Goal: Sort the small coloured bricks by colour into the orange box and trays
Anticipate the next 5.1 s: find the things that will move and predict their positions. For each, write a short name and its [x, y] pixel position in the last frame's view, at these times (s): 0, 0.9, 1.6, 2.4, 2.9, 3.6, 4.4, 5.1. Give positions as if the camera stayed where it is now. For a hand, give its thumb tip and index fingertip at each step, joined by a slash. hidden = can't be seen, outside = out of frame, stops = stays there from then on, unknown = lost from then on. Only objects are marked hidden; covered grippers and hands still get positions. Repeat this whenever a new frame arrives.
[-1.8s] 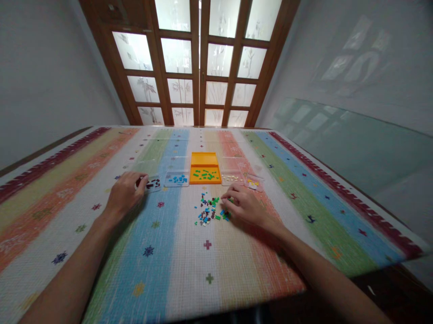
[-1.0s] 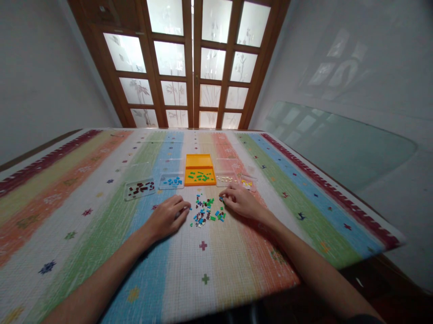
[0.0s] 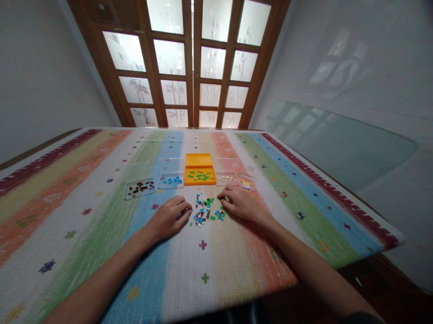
small blue brick: hidden hidden [216, 199] [165, 177] [170, 175] hidden hidden hidden
small brown brick: [191, 209] [191, 209] [191, 210] [189, 209] [189, 208] [189, 207] [163, 181] hidden
left hand: [190, 211]/[191, 214] [190, 212]/[192, 215] [191, 211]/[192, 214] [189, 211]/[188, 215] [188, 210]/[187, 214] [186, 209]/[189, 211] [165, 181]/[165, 182] [177, 188]/[180, 188]
right hand: [223, 201]/[217, 202] [222, 201]/[216, 200] [218, 199]/[215, 201] [168, 178]/[165, 180] [173, 177]/[168, 178] [219, 198]/[217, 199] [222, 199]/[220, 201] [221, 200]/[219, 202]

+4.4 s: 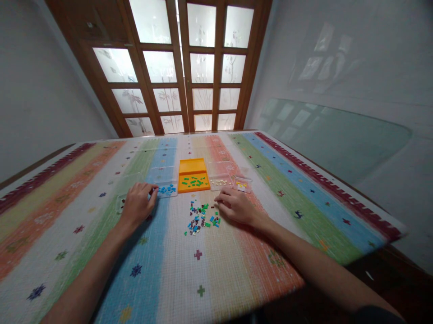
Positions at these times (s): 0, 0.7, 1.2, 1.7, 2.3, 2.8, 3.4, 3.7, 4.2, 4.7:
small brown brick: [192, 202] [192, 202] [190, 205] [175, 197] [158, 191] hidden hidden hidden hidden hidden
small brown brick: hidden hidden hidden [189, 207] [189, 207] [190, 207] [179, 203] [137, 192] [134, 192] hidden
left hand: [157, 191]/[158, 192] [170, 197]/[173, 196] [188, 207]/[192, 207] [175, 198]/[175, 200] [160, 192]/[164, 192] [189, 211]/[194, 208] [177, 206]/[180, 206] [137, 195]/[141, 191] [134, 196]/[136, 191] [178, 209]/[183, 204]

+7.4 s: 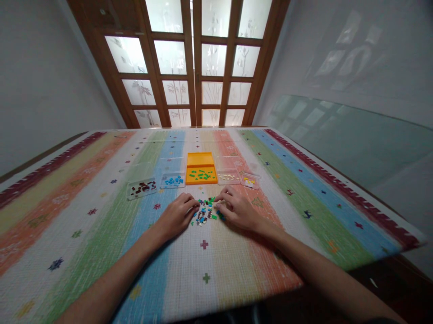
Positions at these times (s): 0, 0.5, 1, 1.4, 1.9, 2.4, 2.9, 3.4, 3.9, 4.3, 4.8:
small brown brick: [199, 205] [167, 187] [137, 182] [137, 185] hidden hidden hidden hidden hidden hidden hidden
small green brick: hidden hidden hidden hidden hidden [212, 200] [214, 200] [206, 180] [193, 175] hidden hidden
left hand: [198, 208]/[201, 209] [168, 188]/[169, 187] [136, 183]/[139, 183] [134, 187]/[140, 187] [160, 186]/[166, 183] [196, 205]/[201, 202] [195, 207]/[196, 210] stops
right hand: [218, 205]/[215, 205] [219, 206]/[215, 207] [219, 207]/[215, 208] [218, 207]/[215, 208] [222, 204]/[218, 204] [216, 203]/[212, 200] [214, 203]/[215, 204] [207, 184]/[205, 185] [193, 177]/[192, 177] [209, 186]/[205, 186] [222, 200]/[215, 201]

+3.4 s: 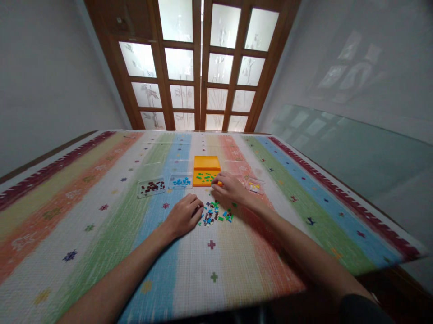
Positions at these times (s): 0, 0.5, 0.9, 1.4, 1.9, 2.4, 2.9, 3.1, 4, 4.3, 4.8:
small green brick: [212, 183] [200, 177] hidden hidden hidden hidden hidden hidden hidden hidden hidden
small green brick: hidden hidden hidden [222, 198] [221, 191] [202, 178] hidden hidden hidden hidden hidden
small green brick: [234, 204] [234, 204] [234, 204] [234, 204] [234, 204] [234, 204] [234, 204] [234, 204] [223, 184] [205, 175] [196, 177]
right hand: [214, 187]/[212, 187] [200, 179]/[199, 179] [216, 189]/[211, 189] [228, 203]/[221, 203] [225, 194]/[221, 195] [205, 178]/[202, 181] [228, 190]/[223, 191] [236, 209]/[232, 205] [224, 189]/[222, 189] [206, 176]/[204, 177] [198, 176]/[197, 180]

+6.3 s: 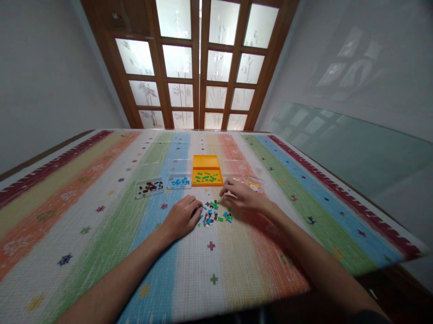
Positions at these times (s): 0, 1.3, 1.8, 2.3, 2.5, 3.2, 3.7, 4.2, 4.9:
small cream brick: hidden [210, 206] [213, 202] [232, 181] [233, 179] hidden hidden hidden hidden
right hand: [225, 199]/[222, 199] [215, 208]/[209, 210] [217, 203]/[214, 205] [236, 183]/[232, 183] [238, 182]/[232, 182] [223, 213]/[219, 214] [221, 220]/[220, 219] [219, 220]/[216, 220] [218, 219]/[216, 219]

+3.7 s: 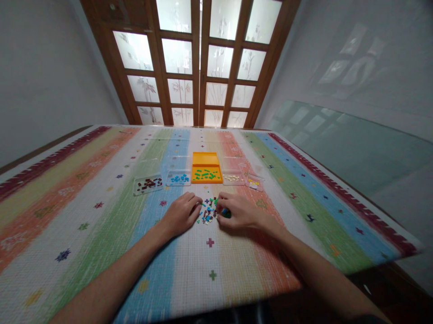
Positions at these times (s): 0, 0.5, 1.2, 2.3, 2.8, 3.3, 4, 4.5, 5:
small cream brick: hidden hidden [215, 210] [227, 183] [236, 175] hidden hidden hidden hidden
small cream brick: hidden hidden hidden hidden hidden hidden [209, 215] [233, 174] [233, 172]
right hand: [220, 217]/[219, 216] [218, 217]/[215, 217] [217, 216]/[215, 216] [229, 186]/[228, 187] [238, 176]/[236, 177] [218, 213]/[218, 212] [212, 217]/[211, 220] [234, 176]/[232, 179] [235, 175]/[233, 177]

